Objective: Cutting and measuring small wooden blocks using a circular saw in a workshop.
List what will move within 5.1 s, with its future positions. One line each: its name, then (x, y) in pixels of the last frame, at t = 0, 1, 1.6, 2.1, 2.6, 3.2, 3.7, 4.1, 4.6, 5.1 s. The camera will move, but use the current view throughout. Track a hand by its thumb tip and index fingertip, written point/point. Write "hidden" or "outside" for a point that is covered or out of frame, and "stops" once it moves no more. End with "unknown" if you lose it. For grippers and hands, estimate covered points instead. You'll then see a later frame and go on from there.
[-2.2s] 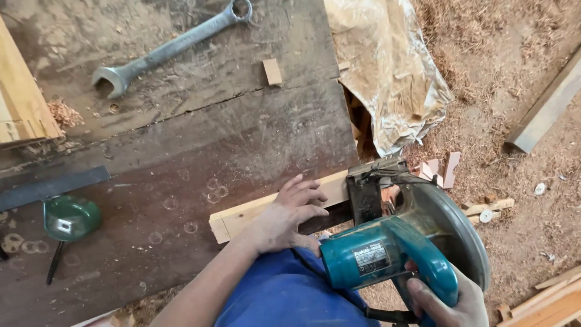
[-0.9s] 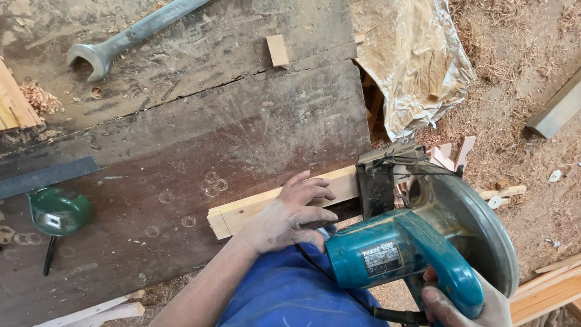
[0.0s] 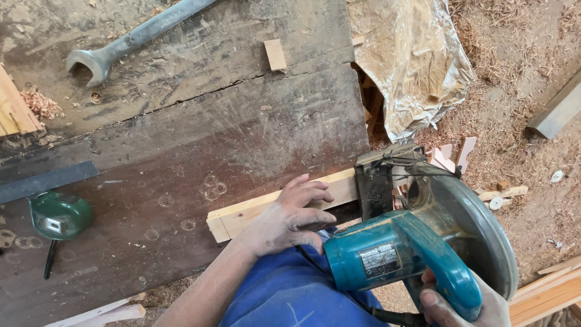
teal circular saw: (423, 240) (423, 236) (424, 233) (423, 230) (423, 225) (423, 221) (427, 214) (467, 240) (395, 313) (390, 307)
pale notched wooden plank: (301, 201) (302, 201) (303, 200) (303, 201) (304, 201) (304, 201) (311, 205) (325, 210) (341, 228) (377, 231)
left hand: (319, 256)/(333, 221) (317, 253)/(331, 221) (317, 249)/(330, 220) (315, 245)/(328, 219) (314, 240)/(325, 216) (315, 236)/(326, 214) (320, 233)/(326, 203) (313, 207)/(314, 179) (436, 214)/(449, 182) (416, 208)/(430, 166)
right hand: (424, 296)/(435, 277) (424, 294)/(436, 275) (424, 291)/(436, 273) (424, 287)/(435, 270) (426, 284)/(436, 265) (427, 280)/(438, 260) (429, 274)/(440, 252) (473, 305)/(472, 277) (393, 318)/(392, 308) unknown

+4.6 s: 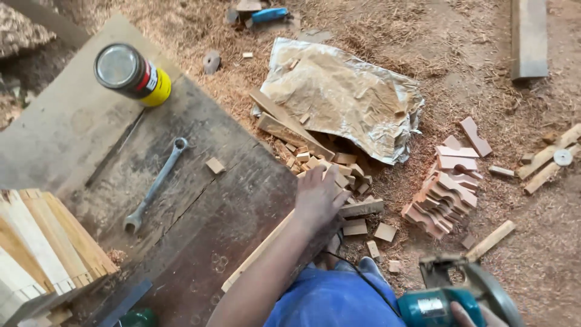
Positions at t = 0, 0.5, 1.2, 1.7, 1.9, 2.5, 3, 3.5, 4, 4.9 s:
teal circular saw: (458, 300) (454, 297) (449, 294) (446, 280) (439, 270) (349, 244) (340, 221) (347, 221) (356, 219) (355, 218)
pale notched wooden plank: (280, 236) (313, 225) (274, 245) (282, 254) (279, 245) (264, 244) (251, 240) (247, 243) stops
left hand: (342, 190)/(331, 166) (329, 194)/(308, 166) (274, 253)/(263, 260) (281, 271)/(272, 237) (283, 263)/(271, 231) (283, 246)/(271, 224) (276, 269)/(268, 228) (270, 279)/(264, 236) (268, 277)/(263, 236) (267, 274)/(261, 236)

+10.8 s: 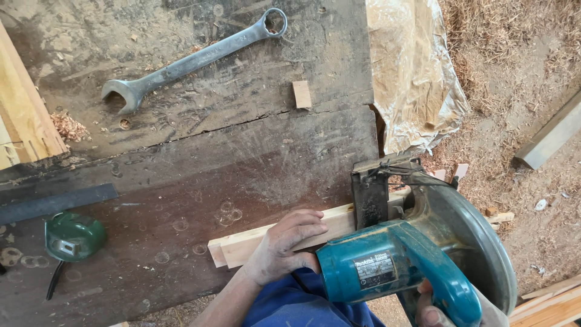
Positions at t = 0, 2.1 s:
pale notched wooden plank: (309, 228) (349, 265)
left hand: (317, 274)/(326, 229) (353, 274)/(363, 234)

